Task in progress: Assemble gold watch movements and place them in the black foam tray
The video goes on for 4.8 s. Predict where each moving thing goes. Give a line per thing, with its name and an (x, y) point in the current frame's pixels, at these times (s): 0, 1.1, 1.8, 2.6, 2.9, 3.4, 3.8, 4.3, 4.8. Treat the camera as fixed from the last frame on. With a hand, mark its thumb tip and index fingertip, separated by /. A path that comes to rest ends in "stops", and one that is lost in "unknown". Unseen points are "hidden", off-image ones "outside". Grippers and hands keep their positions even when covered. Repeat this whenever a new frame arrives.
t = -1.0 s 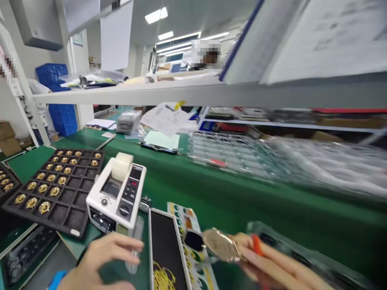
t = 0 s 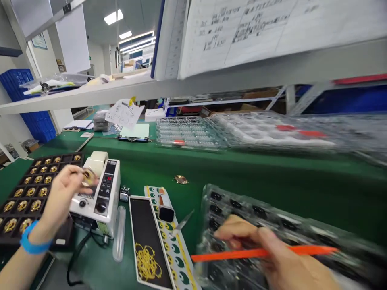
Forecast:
orange plastic stick: (263, 253) outside outside (200, 264) (198, 258) (187, 280) (229, 228) (201, 271) (235, 269)
gold watch case: (88, 176) (163, 222) (170, 230) (181, 239) (184, 244) (161, 217) (167, 226) (176, 232) (182, 233)
yellow ring: (88, 176) (160, 226) (166, 236) (174, 247) hidden hidden hidden hidden hidden
left hand: (85, 172)/(84, 172) (170, 231)/(162, 217) (178, 243)/(171, 228) (184, 257)/(184, 240) (178, 260)/(187, 242) (157, 221)/(152, 207) (166, 230)/(162, 217) (189, 257)/(178, 256) (183, 253)/(186, 232)
right hand: (249, 227)/(217, 241) (206, 289)/(182, 264) (200, 277)/(177, 261) (188, 250)/(184, 252) (191, 252)/(186, 257) (177, 267)/(174, 276) (232, 231)/(225, 228) (191, 253)/(180, 258) (200, 248)/(196, 256)

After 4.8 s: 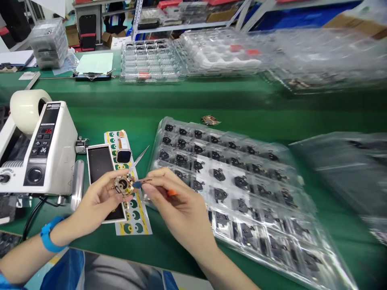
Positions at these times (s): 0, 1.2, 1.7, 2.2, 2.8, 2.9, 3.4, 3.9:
orange plastic stick: (171, 193) (157, 189) (149, 189) (156, 188) (152, 193) (150, 194) (143, 192) (162, 226)
gold watch case: (124, 185) (128, 190) (127, 190) (128, 189) (128, 191) (127, 191) (125, 191) (124, 194)
black flat watch component: (138, 184) (130, 191) (128, 190) (129, 189) (129, 190) (128, 190) (125, 188) hidden
left hand: (128, 194)/(132, 173) (130, 201)/(138, 181) (134, 198)/(133, 182) (135, 198)/(133, 180) (137, 198)/(133, 181) (137, 197)/(133, 181) (133, 193)/(129, 186) (134, 199)/(116, 193)
right hand: (144, 184)/(139, 193) (136, 189)/(136, 199) (133, 186)/(132, 193) (136, 187)/(136, 195) (136, 189)/(136, 197) (135, 189)/(134, 196) (131, 189)/(134, 199) (135, 206)/(126, 206)

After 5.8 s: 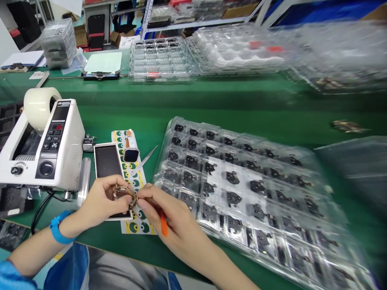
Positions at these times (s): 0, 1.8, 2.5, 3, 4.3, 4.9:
orange plastic stick: (164, 223) hidden (162, 189) (163, 190) (137, 108) (184, 152)
gold watch case: (125, 197) hidden (137, 195) (136, 192) (136, 113) (139, 113)
left hand: (137, 203)/(131, 197) (49, 203)/(51, 217) (132, 193)/(126, 207) (125, 187)/(117, 191) outside (16, 102)/(13, 102)

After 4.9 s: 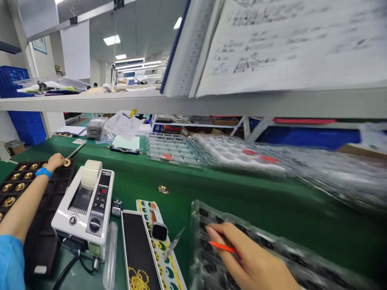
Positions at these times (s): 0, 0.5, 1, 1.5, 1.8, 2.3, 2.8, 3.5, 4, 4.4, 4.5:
orange plastic stick: (225, 248) outside outside outside outside outside outside (191, 285) outside outside outside
gold watch case: (66, 163) (164, 264) (161, 249) (154, 246) (163, 254) (158, 255) (157, 272) (169, 277) (141, 227) (147, 236) (147, 238)
yellow ring: hidden (164, 265) (162, 249) (155, 246) (165, 255) (158, 255) (159, 269) (168, 278) hidden hidden hidden
left hand: (71, 155)/(69, 154) (173, 260)/(167, 251) (166, 244)/(160, 238) (161, 243)/(155, 233) (173, 258)/(165, 240) (165, 257)/(163, 243) (176, 281)/(167, 266) outside/(176, 264) (150, 239)/(142, 217) (156, 243)/(146, 223) (157, 245)/(147, 225)
right hand: (206, 234)/(203, 236) (279, 275)/(215, 261) (193, 287)/(177, 282) outside (197, 288)/(183, 270) outside/(160, 277) unknown

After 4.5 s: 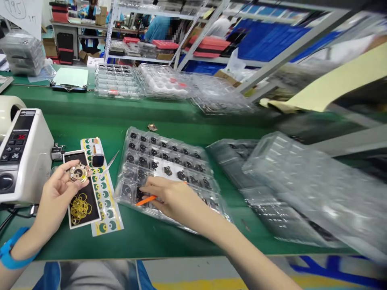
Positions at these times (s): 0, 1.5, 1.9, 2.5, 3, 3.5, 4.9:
orange plastic stick: (147, 201) (120, 188) (112, 191) (107, 192) (122, 204) (117, 202) (120, 214)
gold watch case: (78, 173) (98, 186) (96, 184) (90, 191) (95, 186) (94, 192) (90, 197)
black flat watch component: (140, 193) (99, 188) (96, 183) hidden hidden hidden hidden
left hand: (83, 176)/(79, 162) (100, 195)/(105, 176) (104, 188)/(101, 178) (96, 191)/(99, 192) (104, 187)/(98, 182) (98, 195)/(102, 184) (104, 199)/(93, 199)
right hand: (151, 191)/(144, 195) (105, 182)/(103, 189) (103, 183)/(101, 189) (103, 185)/(102, 191) (104, 188)/(101, 188) (104, 189)/(99, 189) (102, 195)/(104, 208)

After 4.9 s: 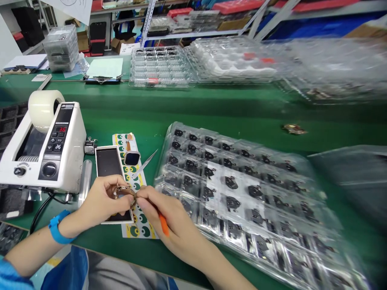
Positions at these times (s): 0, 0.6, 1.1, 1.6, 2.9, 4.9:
orange plastic stick: (163, 223) (175, 197) hidden hidden (160, 185) (175, 169)
gold watch case: (125, 196) (133, 192) hidden hidden (138, 189) (130, 118)
left hand: (142, 202)/(127, 198) (126, 188)/(140, 184) (29, 207)/(54, 206) (41, 205)/(44, 220) (123, 183)/(116, 190) (43, 207)/(46, 205)
right hand: (140, 197)/(142, 212) (140, 188)/(144, 211) unknown

